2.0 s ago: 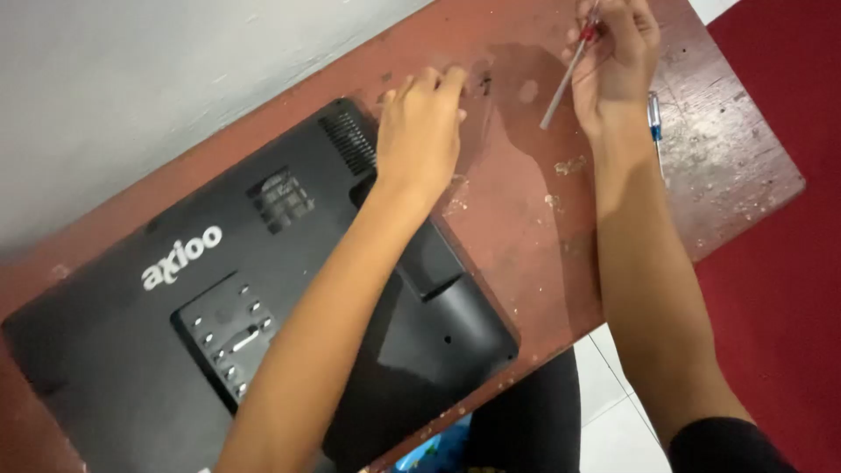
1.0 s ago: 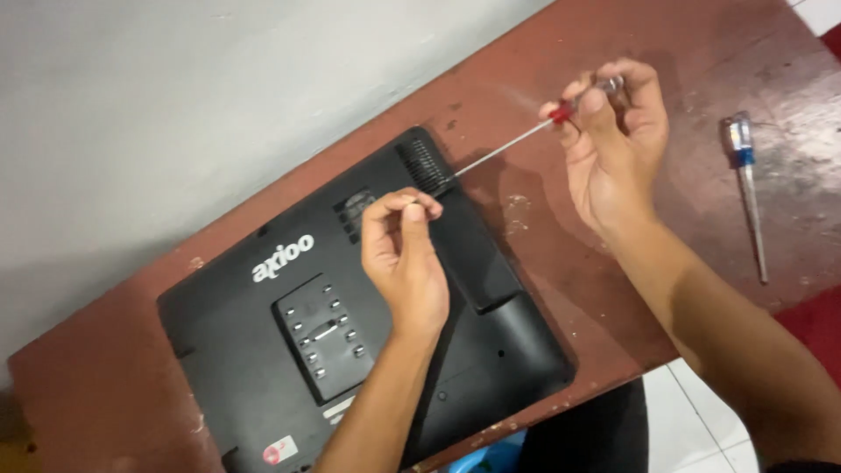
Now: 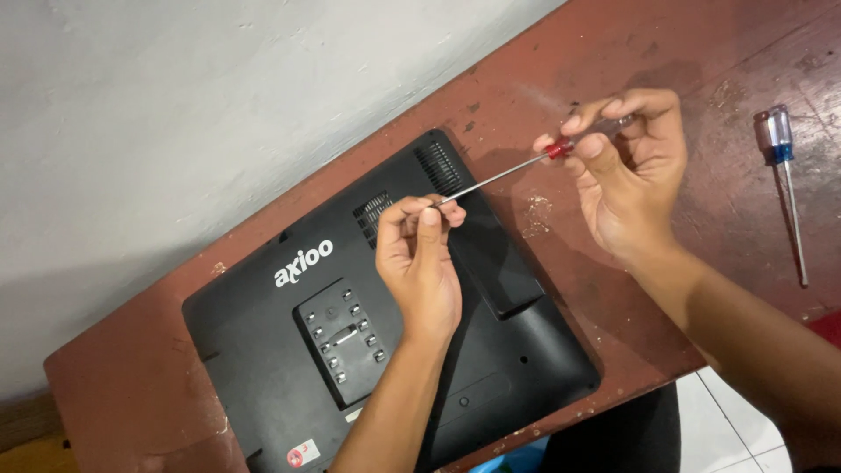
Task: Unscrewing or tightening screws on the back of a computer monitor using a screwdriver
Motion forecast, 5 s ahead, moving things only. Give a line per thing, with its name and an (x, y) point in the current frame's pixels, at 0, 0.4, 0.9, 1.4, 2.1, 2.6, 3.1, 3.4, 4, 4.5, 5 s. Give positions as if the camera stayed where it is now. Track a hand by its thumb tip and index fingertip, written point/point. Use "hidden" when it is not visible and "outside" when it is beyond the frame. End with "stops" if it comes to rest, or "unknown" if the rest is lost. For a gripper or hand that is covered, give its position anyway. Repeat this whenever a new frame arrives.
red-collared screwdriver with clear handle: (544, 156) (520, 174) (537, 164) (602, 121) (596, 213) (680, 128) (673, 113) (664, 113) (659, 114) (611, 142) (504, 209)
small black screw: (436, 205) (410, 203) (424, 209) (520, 211) (523, 302) hidden hidden hidden hidden hidden hidden
left hand: (429, 213)/(426, 209) (409, 211)/(410, 207) (453, 214)/(420, 191) (470, 232)/(469, 190) (421, 261)/(455, 212) (400, 296)/(414, 270) (421, 286)/(431, 263) (428, 284)/(430, 263) (433, 280)/(430, 259) (457, 279)/(450, 251) (468, 287)/(485, 228)
right hand: (585, 136)/(612, 116) (549, 179)/(566, 150) (541, 168)/(585, 122) (609, 114)/(664, 51) (599, 199)/(649, 155) (695, 113)/(779, 70) (682, 100)/(767, 60) (675, 99)/(760, 58) (669, 100)/(749, 59) (606, 123)/(717, 61) (493, 202)/(510, 150)

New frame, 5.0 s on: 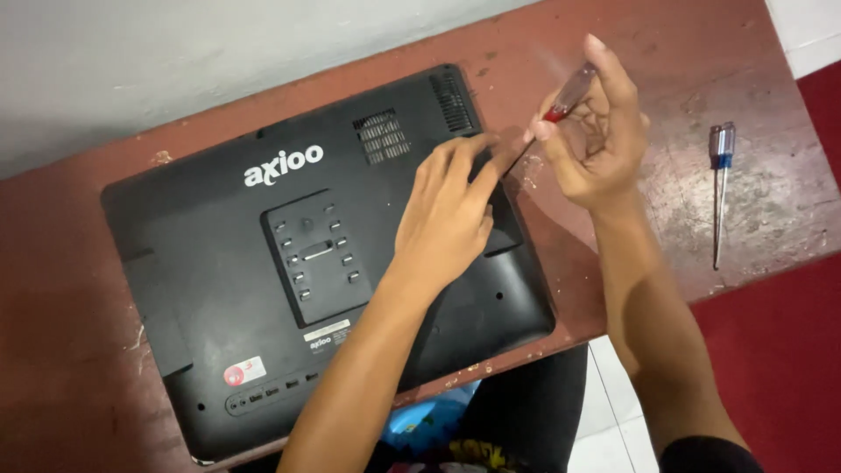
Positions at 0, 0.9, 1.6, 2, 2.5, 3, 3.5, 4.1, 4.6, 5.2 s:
red-collared screwdriver with clear handle: (552, 117) (534, 136) (531, 139) (531, 140) (527, 148) (527, 149) (526, 153) (519, 159) (524, 158) (521, 167)
left hand: (474, 207)/(520, 139) (478, 205)/(503, 165) (475, 204)/(502, 167) (474, 204)/(500, 169) (475, 204)/(499, 168) (492, 204)/(496, 168) (494, 210)/(495, 171) (494, 210)/(495, 167) (497, 212)/(496, 172) (492, 206)/(495, 168)
right hand: (536, 113)/(588, 47) (519, 138)/(548, 90) (516, 143)/(543, 95) (517, 143)/(543, 101) (521, 151)/(529, 109) (510, 155)/(538, 118) (508, 157)/(530, 121) (507, 163)/(502, 136) (501, 174)/(509, 128) (496, 179)/(499, 143)

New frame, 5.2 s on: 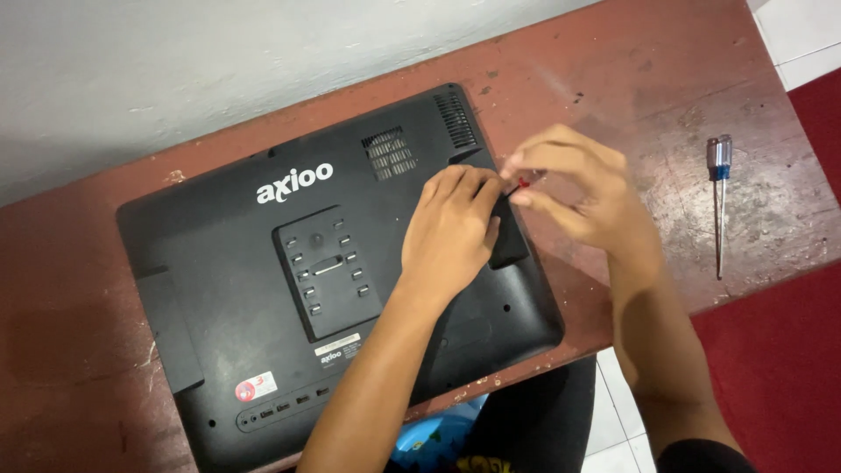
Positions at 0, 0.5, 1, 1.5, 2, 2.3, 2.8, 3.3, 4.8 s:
red-collared screwdriver with clear handle: (524, 183) (523, 176) (539, 167) (532, 171) (526, 166) (524, 172) (539, 168) (532, 169) (528, 175)
right hand: (500, 195)/(503, 160) (502, 183)/(516, 165) (520, 172)/(567, 138) (521, 178)/(529, 141) (516, 172)/(530, 132) (503, 180)/(516, 142) (518, 170)/(540, 147) (517, 172)/(529, 140) (508, 181)/(519, 142)

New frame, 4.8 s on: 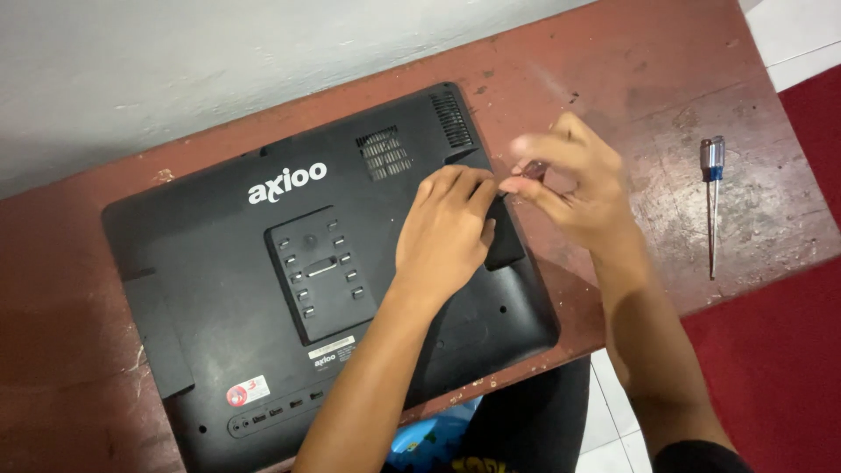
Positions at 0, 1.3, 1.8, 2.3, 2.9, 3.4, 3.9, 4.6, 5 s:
red-collared screwdriver with clear handle: (524, 177) (524, 176) (533, 174) (522, 173) (519, 177) (527, 169) (518, 174) (519, 171) (656, 93)
right hand: (503, 183)/(515, 144) (501, 178)/(514, 155) (516, 181)/(528, 154) (519, 173)/(509, 141) (509, 181)/(498, 145) (505, 172)/(524, 143) (509, 181)/(514, 143) (503, 179)/(507, 141) (645, 90)/(704, 59)

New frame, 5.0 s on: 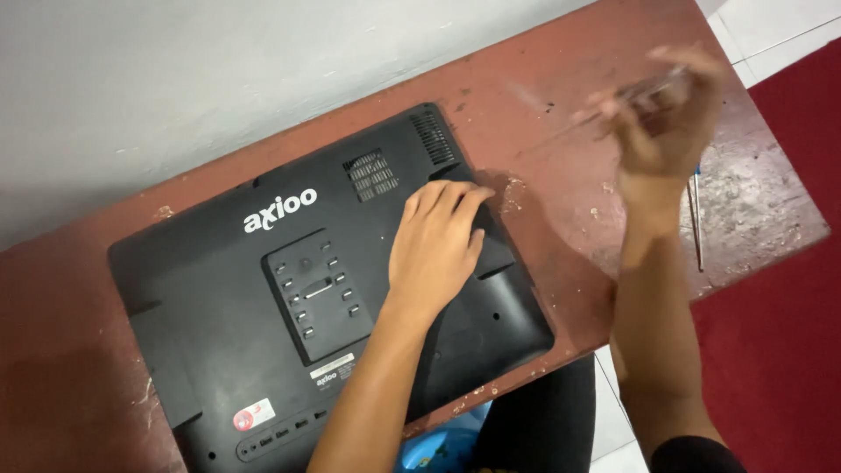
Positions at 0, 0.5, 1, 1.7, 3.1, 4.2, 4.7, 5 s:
red-collared screwdriver with clear handle: (618, 101) (624, 74) (625, 73) (489, 253) outside outside outside outside
small black screw: (549, 106) (549, 106) (550, 107) (412, 340) outside outside hidden hidden
left hand: (475, 232)/(487, 195) (479, 234)/(488, 196) (482, 237)/(489, 197) (305, 416)/(301, 370) outside outside (157, 410)/(79, 392) (172, 396)/(110, 386)
right hand: (608, 99)/(658, 68) (617, 53)/(662, 33) (622, 53)/(668, 32) (497, 237)/(524, 178) outside outside outside (2, 411)/outside

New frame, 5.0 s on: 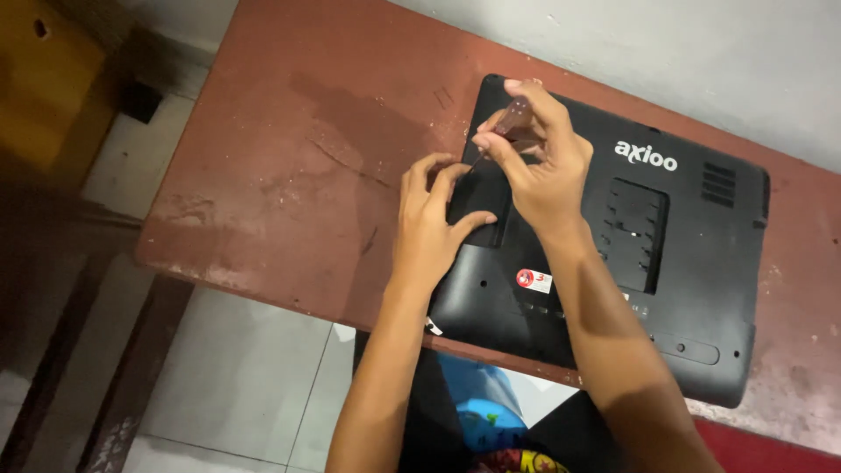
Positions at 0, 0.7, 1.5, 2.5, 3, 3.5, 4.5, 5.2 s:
red-collared screwdriver with clear handle: (498, 133) (497, 130) (491, 137) (498, 154) (503, 149) (497, 149) stops
left hand: (491, 217)/(468, 173) (489, 210)/(470, 175) (489, 211)/(470, 180) (492, 214)/(467, 187) (491, 208)/(469, 185) (493, 204)/(463, 172) (483, 179)/(497, 174) (488, 173)/(491, 172)
right hand: (479, 131)/(512, 87) (476, 137)/(505, 91) (470, 144)/(495, 102) (483, 158)/(498, 127) (503, 158)/(513, 102) (513, 136)/(510, 92) (472, 151)/(503, 131) (487, 160)/(482, 129)

